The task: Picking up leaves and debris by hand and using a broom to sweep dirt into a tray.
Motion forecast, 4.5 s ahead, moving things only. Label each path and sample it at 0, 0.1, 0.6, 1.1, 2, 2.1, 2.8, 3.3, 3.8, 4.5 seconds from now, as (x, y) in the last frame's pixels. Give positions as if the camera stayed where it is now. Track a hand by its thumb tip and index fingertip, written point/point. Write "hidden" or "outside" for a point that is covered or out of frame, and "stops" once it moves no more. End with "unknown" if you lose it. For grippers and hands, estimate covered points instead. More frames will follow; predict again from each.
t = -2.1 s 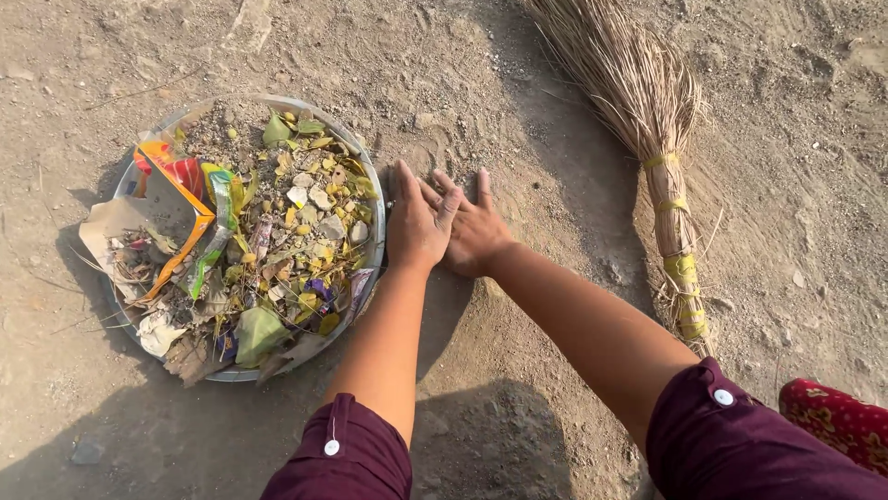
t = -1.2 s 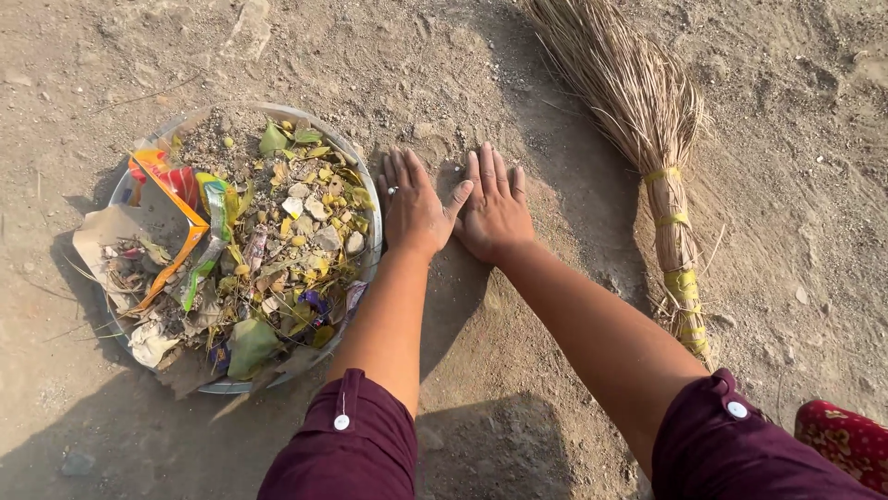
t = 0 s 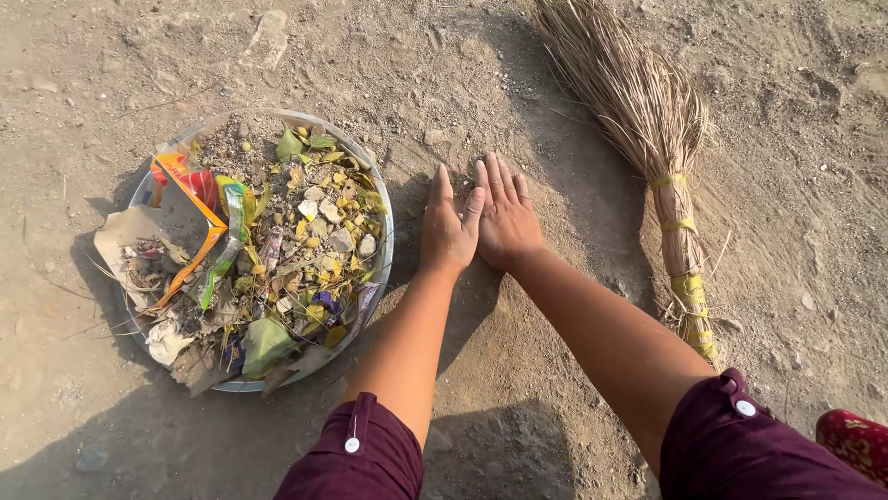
left hand: (480, 189)/(438, 163) (487, 189)/(440, 164) (487, 194)/(456, 163) (465, 182)/(467, 185) (366, 186)/(342, 160) (393, 200)/(379, 172) (449, 244)/(440, 208) (426, 215)/(423, 178) (438, 216)/(438, 184) (406, 199)/(404, 169)
right hand: (475, 196)/(488, 157) (458, 201)/(466, 154) (460, 212)/(448, 187) (460, 189)/(471, 195) (425, 199)/(488, 165) (452, 217)/(516, 192) (452, 221)/(486, 191) (432, 233)/(425, 189) (446, 215)/(444, 185) (420, 197)/(416, 191)

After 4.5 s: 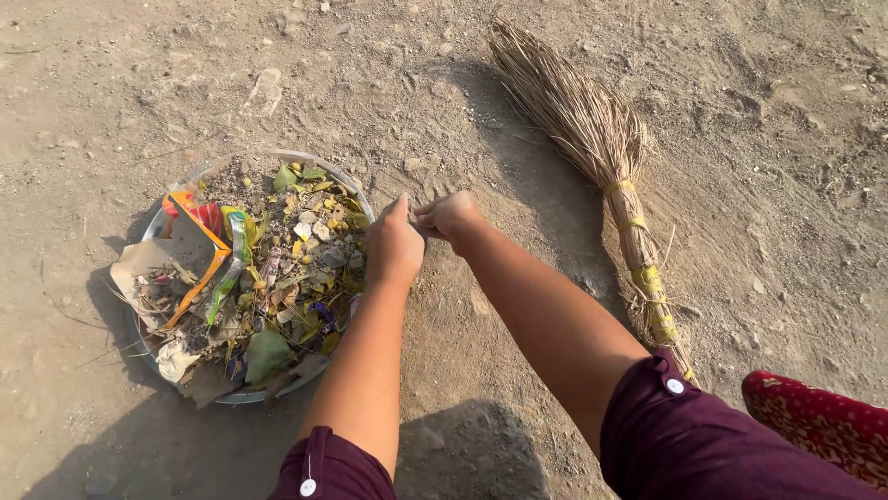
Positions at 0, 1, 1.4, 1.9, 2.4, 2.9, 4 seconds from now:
left hand: (406, 219)/(402, 193) (436, 264)/(427, 226) (458, 257)/(432, 228) (454, 231)/(426, 203) (458, 232)/(443, 216) (377, 195)/(363, 181) (438, 237)/(415, 217)
right hand: (419, 217)/(414, 213) (445, 266)/(493, 226) (456, 257)/(481, 215) (434, 231)/(434, 189) (452, 235)/(449, 225) (390, 215)/(383, 209) (435, 237)/(462, 192)

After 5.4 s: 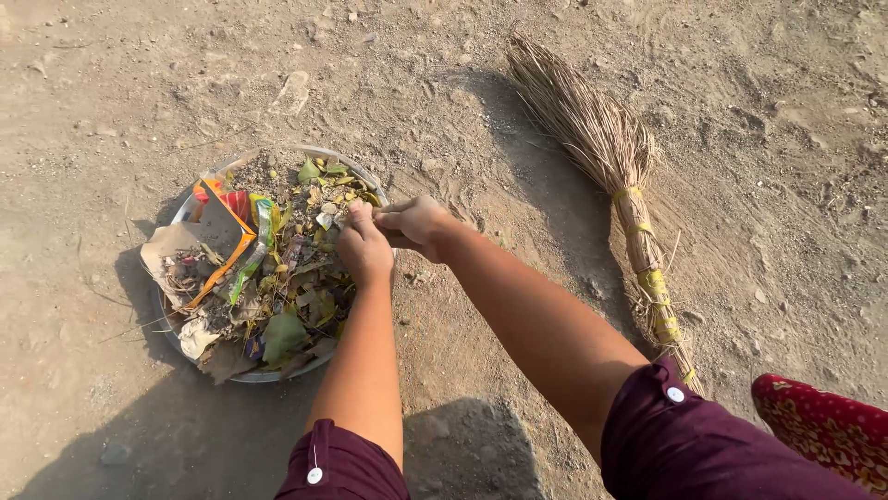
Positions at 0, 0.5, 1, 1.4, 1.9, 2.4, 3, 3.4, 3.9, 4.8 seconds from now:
left hand: (358, 203)/(369, 207) (432, 213)/(419, 204) (474, 227)/(450, 209) (475, 231)/(454, 211) (440, 219)/(432, 216) (354, 203)/(384, 197) (313, 212)/(313, 213) (284, 249)/(268, 243) (218, 343)/(239, 350) (239, 247)/(191, 247)
right hand: (379, 217)/(372, 216) (458, 249)/(513, 218) (458, 237)/(472, 196) (468, 247)/(463, 228) (461, 224)/(456, 223) (378, 208)/(375, 203) (371, 216)/(373, 181) (393, 197)/(390, 182) (403, 217)/(410, 215) (398, 208)/(418, 179)

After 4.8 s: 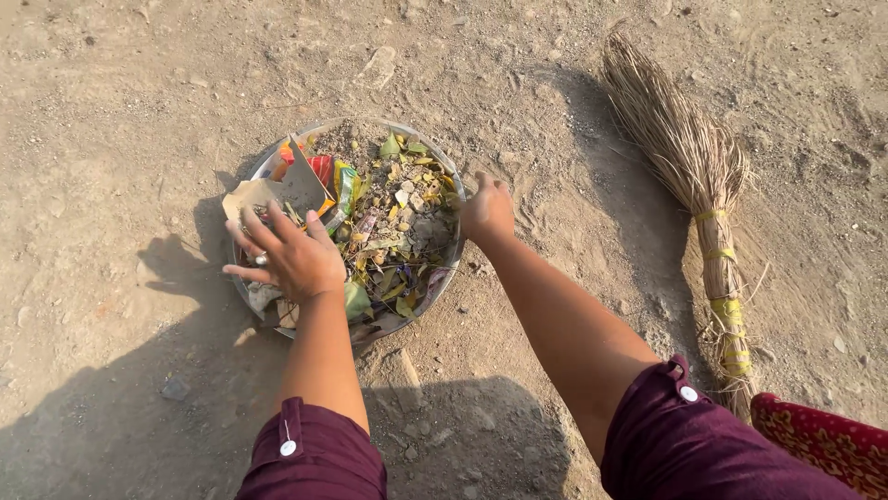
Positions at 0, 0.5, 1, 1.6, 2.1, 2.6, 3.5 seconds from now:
round metal tray filled with leaves and litter: (350, 229) (350, 229) (347, 232) (394, 243) (472, 237) (459, 236) (467, 240)
left hand: (303, 216)/(260, 210) (398, 225)/(362, 205) (392, 245)/(359, 229) (403, 238)/(381, 222) (438, 226)/(420, 205) (374, 221)/(336, 216) (375, 223)/(329, 233)
right hand: (457, 201)/(480, 174) (466, 224)/(471, 198) (450, 226)/(456, 221) (496, 206)/(503, 212) (572, 206)/(574, 206) (544, 204)/(565, 200) (532, 205)/(562, 198)

